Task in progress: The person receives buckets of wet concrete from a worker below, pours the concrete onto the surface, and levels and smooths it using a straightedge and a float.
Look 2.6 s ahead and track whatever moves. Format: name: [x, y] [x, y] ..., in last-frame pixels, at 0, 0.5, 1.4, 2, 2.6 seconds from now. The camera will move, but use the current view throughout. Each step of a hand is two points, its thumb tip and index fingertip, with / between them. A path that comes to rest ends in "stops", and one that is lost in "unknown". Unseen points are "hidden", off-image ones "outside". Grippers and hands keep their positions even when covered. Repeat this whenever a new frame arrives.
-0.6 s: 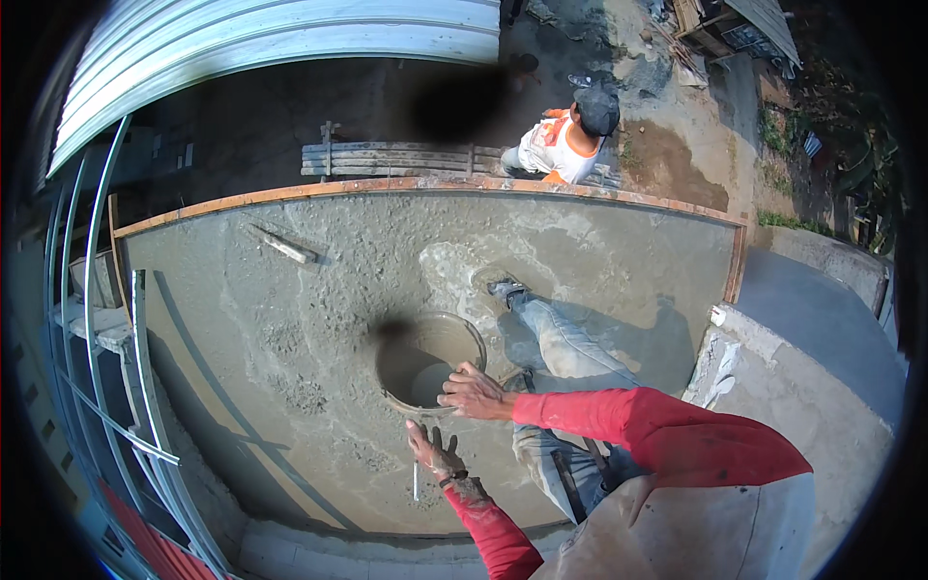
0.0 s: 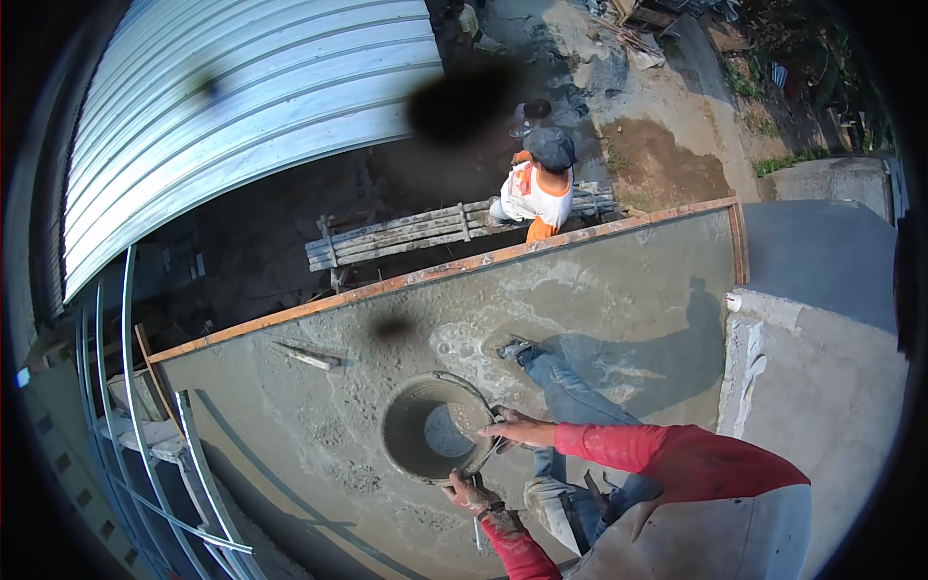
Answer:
round cement-coated bucket: [436, 428] [425, 385] hidden hidden hidden
long concrete hand float: [307, 355] [307, 355] [307, 355] [307, 355] [330, 342]
left hand: [452, 468]/[445, 465] [416, 463]/[415, 463] [490, 528]/[493, 527] [488, 431]/[477, 434] [494, 440]/[481, 443]
right hand: [481, 428]/[490, 411] [471, 402]/[487, 378] outside [323, 365]/[318, 337] [327, 337]/[318, 329]

